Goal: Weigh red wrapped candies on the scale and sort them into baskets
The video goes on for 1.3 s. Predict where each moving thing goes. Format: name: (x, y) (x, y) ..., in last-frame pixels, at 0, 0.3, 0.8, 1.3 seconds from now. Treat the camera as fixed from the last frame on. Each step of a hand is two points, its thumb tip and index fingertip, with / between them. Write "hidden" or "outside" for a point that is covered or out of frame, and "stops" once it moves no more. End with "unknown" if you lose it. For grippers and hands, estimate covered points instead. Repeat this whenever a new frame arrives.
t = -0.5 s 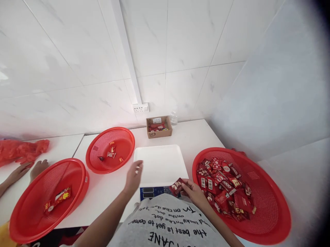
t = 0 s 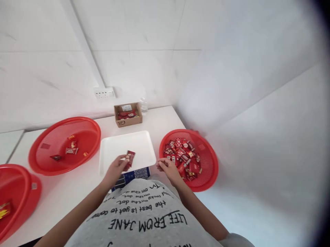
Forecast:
dark red candy packet: (129, 160) (124, 152) stops
left hand: (130, 158)/(129, 156) (129, 160)/(125, 155) (131, 165)/(128, 159) (133, 165)/(130, 158)
right hand: (159, 162)/(158, 162) (176, 159)/(175, 153) (168, 163)/(166, 160) (180, 162)/(179, 161)

